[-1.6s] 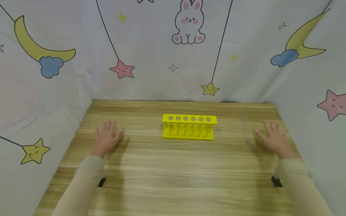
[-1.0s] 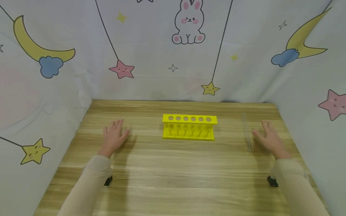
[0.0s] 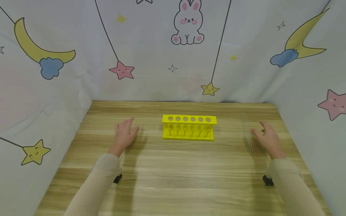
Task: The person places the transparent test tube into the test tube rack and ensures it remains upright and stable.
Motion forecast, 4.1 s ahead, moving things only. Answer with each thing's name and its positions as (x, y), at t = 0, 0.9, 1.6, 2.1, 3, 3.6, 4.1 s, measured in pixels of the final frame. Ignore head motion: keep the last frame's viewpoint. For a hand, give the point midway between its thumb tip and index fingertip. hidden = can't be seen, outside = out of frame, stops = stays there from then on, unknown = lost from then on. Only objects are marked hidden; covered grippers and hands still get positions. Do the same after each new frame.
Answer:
left hand: (134, 122) (144, 121) (152, 121) (156, 120) (160, 118) (163, 116) (163, 115)
right hand: (252, 124) (249, 123) (247, 125) (246, 125) (245, 124) stops

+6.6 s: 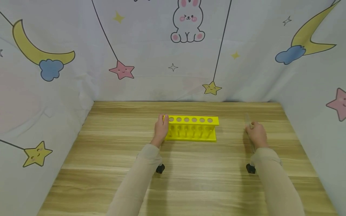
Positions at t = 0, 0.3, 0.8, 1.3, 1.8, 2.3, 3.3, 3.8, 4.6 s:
transparent test tube: (250, 133) (250, 132) (250, 134) (250, 134) (252, 135) (255, 133) (255, 125) (254, 122) (256, 118)
right hand: (245, 125) (245, 125) (244, 127) (244, 128) (245, 128) (248, 127) (250, 119) (249, 114) (249, 112)

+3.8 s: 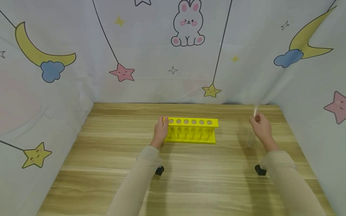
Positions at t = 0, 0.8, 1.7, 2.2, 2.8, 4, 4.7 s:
transparent test tube: (253, 125) (255, 121) (255, 117) (255, 116) (253, 115) (245, 112) (241, 112)
right hand: (248, 117) (248, 114) (249, 113) (249, 112) (247, 111) (238, 109) (234, 109)

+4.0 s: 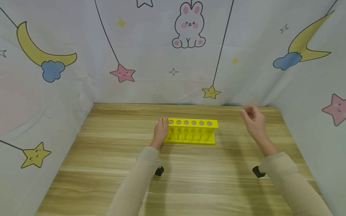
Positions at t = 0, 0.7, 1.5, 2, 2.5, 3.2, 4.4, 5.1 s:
transparent test tube: (244, 113) (240, 113) (238, 111) (234, 108) (229, 107) (224, 106) (215, 106) (214, 108)
right hand: (238, 110) (234, 110) (230, 109) (228, 106) (223, 105) (217, 104) (210, 103) (209, 106)

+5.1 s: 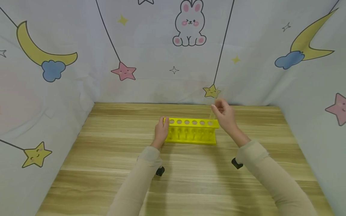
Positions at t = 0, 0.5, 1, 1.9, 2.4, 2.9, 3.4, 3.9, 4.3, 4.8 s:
transparent test tube: (215, 107) (214, 109) (213, 111) (213, 113) (212, 114) (212, 115) (212, 116) stops
right hand: (209, 105) (208, 107) (208, 109) (207, 111) (207, 113) (207, 114) (207, 115) stops

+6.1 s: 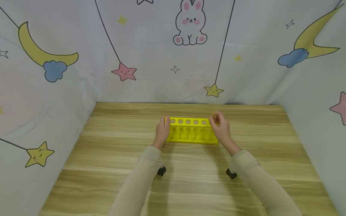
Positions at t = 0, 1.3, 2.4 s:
right hand: (207, 118) (215, 118) (228, 119)

